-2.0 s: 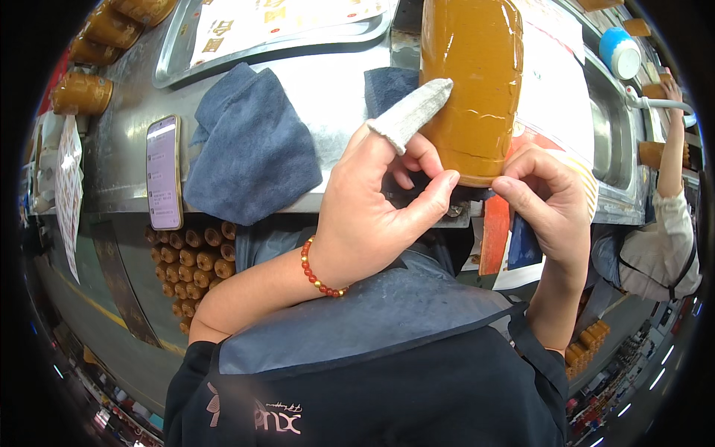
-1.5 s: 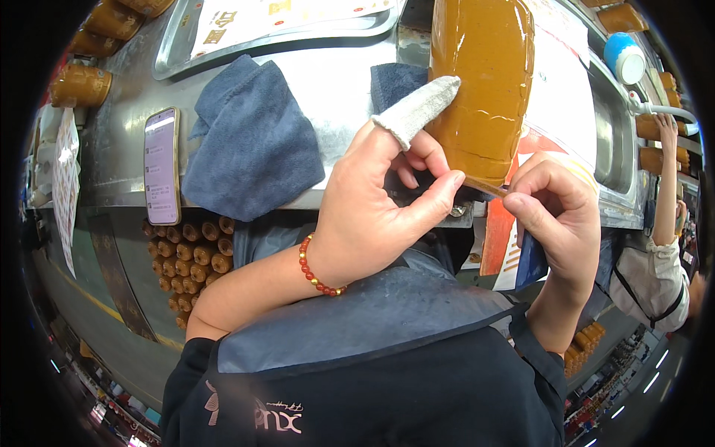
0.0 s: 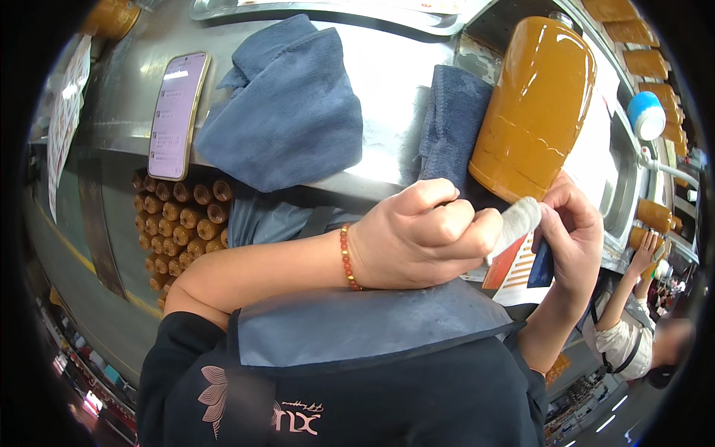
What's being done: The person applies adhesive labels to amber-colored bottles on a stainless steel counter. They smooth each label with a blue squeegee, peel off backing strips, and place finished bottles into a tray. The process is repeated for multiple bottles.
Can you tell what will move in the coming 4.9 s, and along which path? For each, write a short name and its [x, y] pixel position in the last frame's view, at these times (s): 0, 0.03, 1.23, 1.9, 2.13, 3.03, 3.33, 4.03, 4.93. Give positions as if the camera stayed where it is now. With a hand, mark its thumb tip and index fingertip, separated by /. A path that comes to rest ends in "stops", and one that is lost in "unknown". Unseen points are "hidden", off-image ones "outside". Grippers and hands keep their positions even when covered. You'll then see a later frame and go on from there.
amber glass bottle: [536, 110] [536, 110] [535, 97] [529, 103] [525, 104] [526, 99] [522, 102] stops
thin gold decal strip: [514, 203] [513, 201] [524, 205] [500, 199] [511, 202] [500, 199] [502, 202] [514, 204] [519, 201]
left hand: [467, 240]/[481, 231] [465, 238]/[479, 229] [498, 197]/[541, 140] [492, 199]/[513, 113] [461, 215]/[493, 200] [500, 205]/[529, 100] [466, 223]/[489, 164] [508, 200]/[547, 135] [468, 213]/[500, 196]
right hand: [529, 206]/[541, 214] [529, 206]/[542, 215] [534, 215]/[545, 220] [524, 204]/[532, 209] [520, 203]/[527, 208] [527, 209]/[532, 211] [520, 202]/[525, 204] [531, 211]/[537, 215] [520, 200]/[525, 203]

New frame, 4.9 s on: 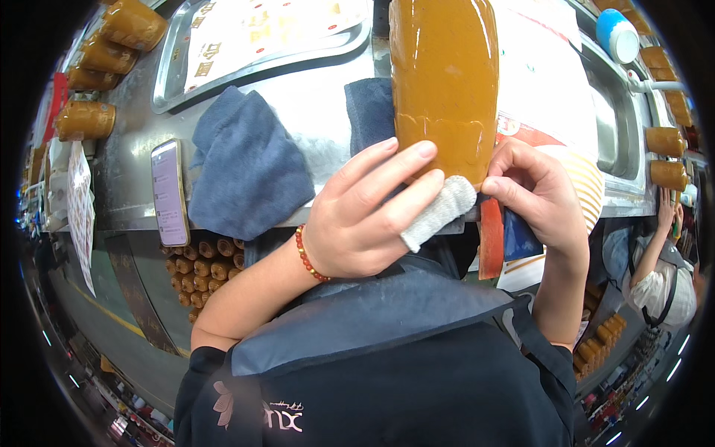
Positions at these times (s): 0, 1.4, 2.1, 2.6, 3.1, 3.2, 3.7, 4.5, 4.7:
thin gold decal strip: [477, 186] [458, 189] [455, 187] [441, 188] [441, 188] [442, 189] [477, 183] [444, 190] [445, 190]
left hand: [423, 214]/[445, 188] [414, 226]/[424, 191] [467, 197]/[450, 88] [458, 185]/[446, 77] [458, 188]/[443, 74] [459, 190]/[440, 73] [432, 207]/[453, 186] [448, 197]/[433, 98] [457, 204]/[432, 90]

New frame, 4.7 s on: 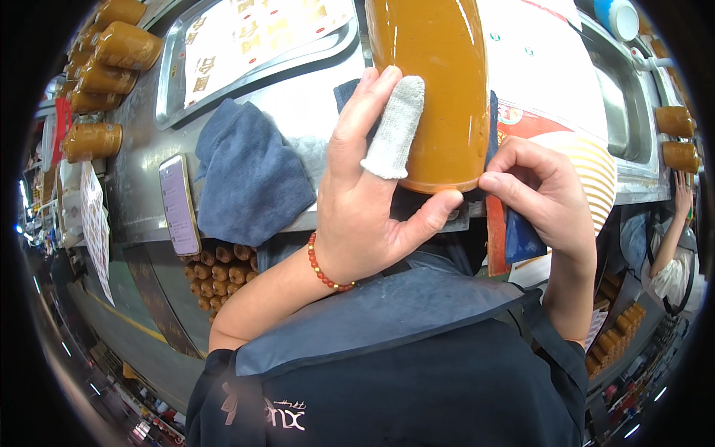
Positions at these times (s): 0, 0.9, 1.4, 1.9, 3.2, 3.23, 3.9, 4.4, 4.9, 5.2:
amber glass bottle: [431, 76] [422, 80] [421, 80] [417, 79] [429, 73] stops
blue plastic squeegee: [524, 235] [515, 234] [513, 231] [513, 228] [487, 195] [490, 195] [513, 200] [498, 200] [497, 199] [494, 206]
left hand: [455, 201]/[413, 85] [434, 188]/[374, 80] [411, 199]/[358, 98] [401, 205]/[412, 185] [448, 167]/[450, 66] [448, 165]/[448, 65] [433, 187]/[391, 74] [440, 185]/[400, 67] [437, 180]/[401, 76] [456, 179]/[446, 66]
right hand: [480, 181]/[489, 185] [470, 178]/[470, 146] [469, 178]/[468, 146] [468, 180]/[468, 145] [477, 191]/[488, 160] [480, 189]/[490, 162] [499, 191]/[507, 171] [490, 190]/[497, 172] [491, 186]/[497, 169] [486, 200]/[497, 174]

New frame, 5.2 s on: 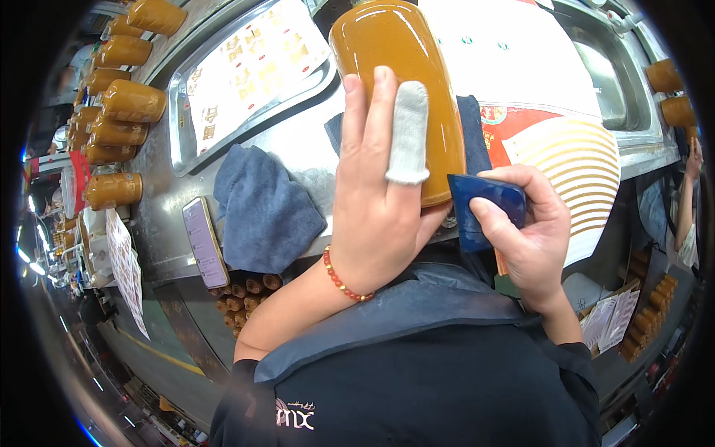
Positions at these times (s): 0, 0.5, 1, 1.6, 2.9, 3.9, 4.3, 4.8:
blue plastic squeegee: [486, 208] [484, 212] [492, 212] [544, 159] [471, 75] [474, 73] [479, 76] [482, 82]
thin gold decal strip: [435, 199] [427, 200] [426, 200] [436, 195] [453, 181] [446, 187] stops
left hand: [448, 188]/[406, 89] [444, 187]/[401, 100] [433, 191]/[382, 100] [404, 225]/[389, 184] [391, 213]/[428, 195] [376, 222]/[412, 206] stops
right hand: [477, 203]/[484, 176] [477, 206]/[482, 180] [479, 206]/[486, 181] [543, 102]/[528, 120] [385, 54]/[391, 58] [382, 45]/[391, 55] [392, 47]/[401, 62] [388, 58]/[395, 61]

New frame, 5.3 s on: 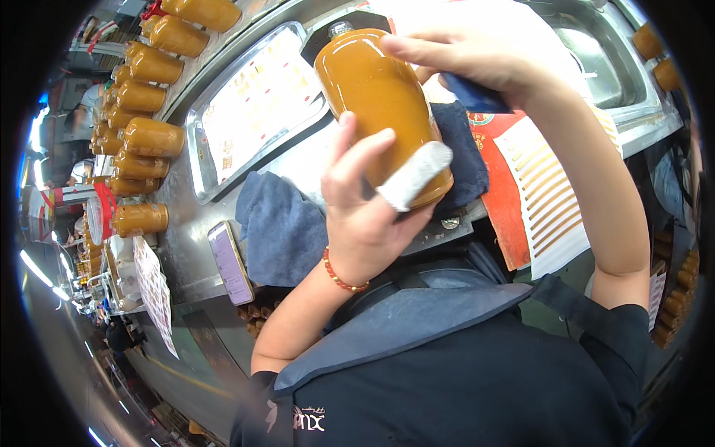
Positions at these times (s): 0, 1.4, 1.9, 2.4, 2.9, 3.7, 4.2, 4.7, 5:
blue plastic squeegee: [475, 95] [469, 117] [462, 111] [459, 110] [459, 110] [468, 100] [461, 111] stops
thin gold decal strip: [435, 199] [430, 199] [436, 196] [442, 193] [441, 193] [438, 193] [435, 195] [432, 197] [449, 189]
left hand: [420, 197]/[432, 164] [424, 199]/[420, 169] [416, 219]/[429, 200] [400, 229]/[417, 208] [411, 220]/[435, 198] [405, 213]/[403, 190] [427, 215]/[441, 198] [394, 220]/[390, 207] [406, 226]/[426, 208]
right hand: [379, 57]/[391, 66] [376, 94]/[385, 58] [370, 99]/[369, 78] [368, 99]/[370, 75] [369, 98]/[368, 78] [394, 82]/[394, 85] [360, 101]/[372, 78] [380, 103]/[369, 74] [377, 105]/[366, 76]

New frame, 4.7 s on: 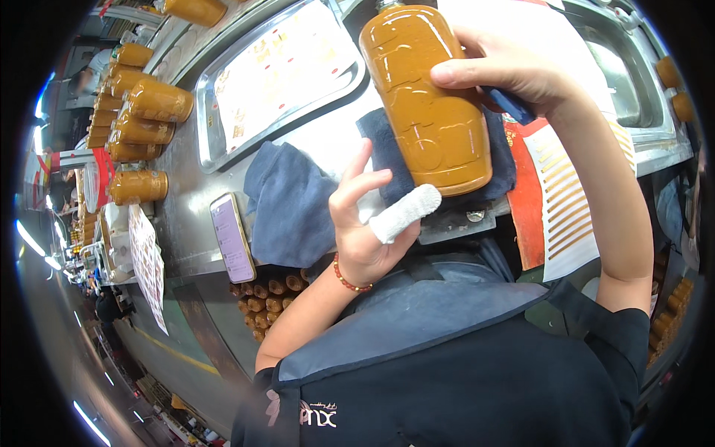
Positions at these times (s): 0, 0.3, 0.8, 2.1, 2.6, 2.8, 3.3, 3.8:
amber glass bottle: [427, 98] [423, 99] [421, 98] [422, 99] [423, 95] [434, 106] [444, 124] [437, 124]
blue plastic squeegee: [509, 105] [505, 105] [505, 111] [504, 99] [559, 65] [565, 46] [555, 12] [571, 15]
thin gold decal strip: [463, 187] [481, 181] hidden [472, 184] [471, 195] [470, 199] hidden hidden
left hand: [416, 207]/[418, 192] [428, 214]/[454, 198] [449, 197]/[476, 177] [428, 204]/[449, 192] [460, 204]/[483, 185] [467, 215]/[450, 165] [452, 210]/[453, 179] [456, 204]/[438, 172]
right hand: [428, 83]/[408, 54] [426, 84]/[404, 55] [418, 84]/[404, 46] [436, 74]/[424, 74] [501, 19]/[492, 21] [529, 7]/[533, 22] outside/[549, 3] [546, 1]/[567, 14]

